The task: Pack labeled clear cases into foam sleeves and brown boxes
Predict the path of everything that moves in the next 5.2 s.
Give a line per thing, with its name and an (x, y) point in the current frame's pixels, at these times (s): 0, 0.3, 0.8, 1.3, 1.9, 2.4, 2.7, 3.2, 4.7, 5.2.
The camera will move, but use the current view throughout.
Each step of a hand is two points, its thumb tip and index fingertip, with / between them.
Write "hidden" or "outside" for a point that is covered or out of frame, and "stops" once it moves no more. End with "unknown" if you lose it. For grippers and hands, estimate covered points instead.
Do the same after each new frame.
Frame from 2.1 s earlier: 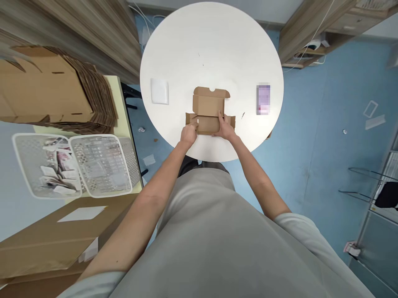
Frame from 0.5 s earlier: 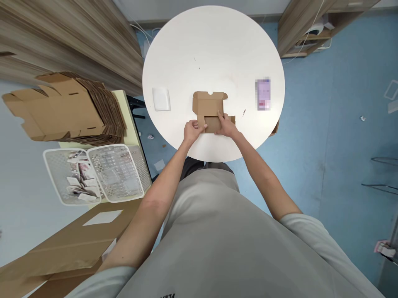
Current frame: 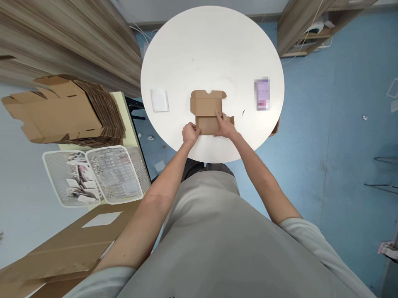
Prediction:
white foam sleeve packet: (160, 100) (160, 100) (160, 100) (160, 100) (160, 100) (160, 100) (160, 100) (160, 100) (209, 128) (208, 127)
left hand: (197, 131)/(197, 128) (199, 131)/(198, 127) (199, 130)/(198, 126) (200, 128)/(198, 126) (199, 131)/(198, 127) (199, 131)/(199, 127) (201, 130)/(200, 126) (196, 126)/(193, 126) (204, 130)/(202, 126) (205, 126)/(205, 129)
right hand: (211, 138)/(216, 109) (212, 137)/(215, 110) (222, 126)/(228, 112) (232, 128)/(232, 129) (219, 121)/(221, 128) (224, 127)/(223, 130) (225, 128)/(221, 128) (222, 126)/(225, 129) (213, 127)/(215, 126) (216, 126)/(213, 127)

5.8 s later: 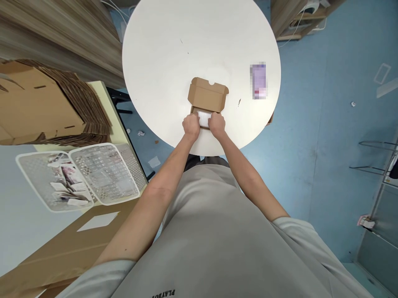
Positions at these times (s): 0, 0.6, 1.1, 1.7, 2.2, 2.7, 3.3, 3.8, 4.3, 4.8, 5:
small brown cardboard mailer box: (206, 103) (206, 105) (204, 105) (204, 119) (204, 123) (205, 126) (205, 124) (206, 123) (205, 127) (208, 130) (208, 131)
left hand: (198, 116)/(200, 119) (196, 93)/(192, 95) (191, 97)/(188, 91) (192, 118)/(187, 102) (196, 136)/(191, 124) unknown
right hand: (212, 119)/(210, 119) (222, 99)/(226, 102) (216, 102)/(219, 99) (220, 124)/(216, 111) (217, 138)/(217, 126) (217, 138)/(216, 131) (218, 134)/(217, 129) (218, 132)/(218, 126) (220, 130)/(218, 128) stops

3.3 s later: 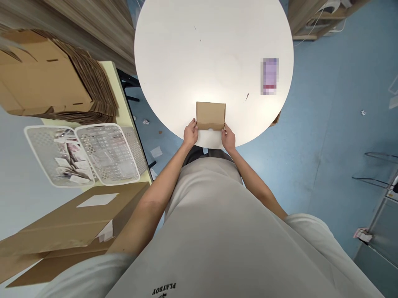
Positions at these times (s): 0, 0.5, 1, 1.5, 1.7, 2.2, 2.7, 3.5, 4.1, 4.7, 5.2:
small brown cardboard mailer box: (211, 116) (211, 115) (210, 118) (213, 122) (212, 123) (211, 122) (217, 123) (259, 151) (292, 144) (268, 114) (259, 109)
left hand: (199, 125)/(200, 121) (199, 126)/(200, 121) (196, 123)/(197, 123) (201, 123)/(198, 127) (202, 124)/(197, 126) (200, 124)/(195, 121) (203, 132)/(200, 124) (242, 164)/(241, 153) (280, 147)/(279, 143) unknown
right hand: (222, 127)/(222, 122) (223, 126)/(223, 120) (225, 122)/(223, 120) (227, 120)/(226, 122) (225, 121)/(226, 122) (224, 122)/(225, 120) (233, 126)/(230, 130) (279, 171)/(275, 159) (299, 154)/(292, 150) (276, 118)/(273, 118) unknown

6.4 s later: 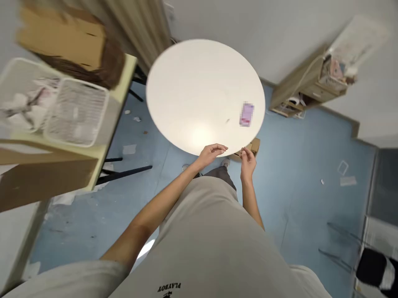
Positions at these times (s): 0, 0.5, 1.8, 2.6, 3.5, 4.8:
clear hinged plastic case: hidden hidden (76, 119) (132, 129) (160, 139) (161, 136)
left hand: (223, 151)/(225, 151) (114, 146)/(121, 145) (2, 122)/(18, 126) (117, 129)/(117, 118) (150, 141)/(152, 128) (150, 139)/(141, 118)
right hand: (244, 150)/(243, 147) (151, 124)/(153, 121) (75, 121)/(64, 111) (111, 138)/(121, 124) (138, 150)/(151, 139) (148, 148)/(150, 132)

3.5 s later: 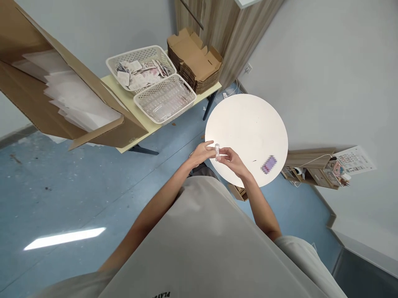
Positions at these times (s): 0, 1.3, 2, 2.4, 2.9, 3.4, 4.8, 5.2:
clear hinged plastic case: (217, 152) (219, 152) (221, 152) (222, 139) (220, 136) (220, 137) (220, 130) (220, 130)
left hand: (219, 153)/(216, 142) (223, 154)/(217, 133) (222, 153)/(217, 133) (217, 152)/(215, 128) (219, 155)/(217, 128) (218, 154)/(215, 131) (161, 76)/(161, 72) (146, 76)/(144, 74)
right hand: (216, 157)/(219, 152) (221, 159)/(220, 146) (228, 158)/(223, 147) (246, 129)/(234, 137) (241, 124)/(233, 132) (232, 134)/(229, 139) (212, 94)/(212, 98) (152, 76)/(151, 72)

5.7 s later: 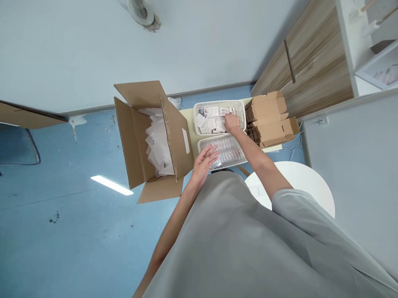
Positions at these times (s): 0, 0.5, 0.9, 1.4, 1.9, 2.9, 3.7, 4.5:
pink and white label card: hidden (225, 117) (230, 146) (237, 195) (227, 231) (258, 243) (275, 236) (289, 220)
left hand: (214, 154)/(213, 143) (216, 154)/(215, 145) (226, 155)/(227, 151) (233, 205)/(233, 198) (223, 232)/(223, 221) (254, 248)/(250, 233) (272, 239)/(267, 229) (283, 227)/(283, 224)
right hand: (229, 121)/(226, 118) (227, 118)/(225, 116) (231, 149)/(229, 146) (231, 205)/(230, 197) (231, 249)/(229, 239) (257, 257)/(257, 246) (282, 245)/(274, 235) (288, 225)/(285, 218)

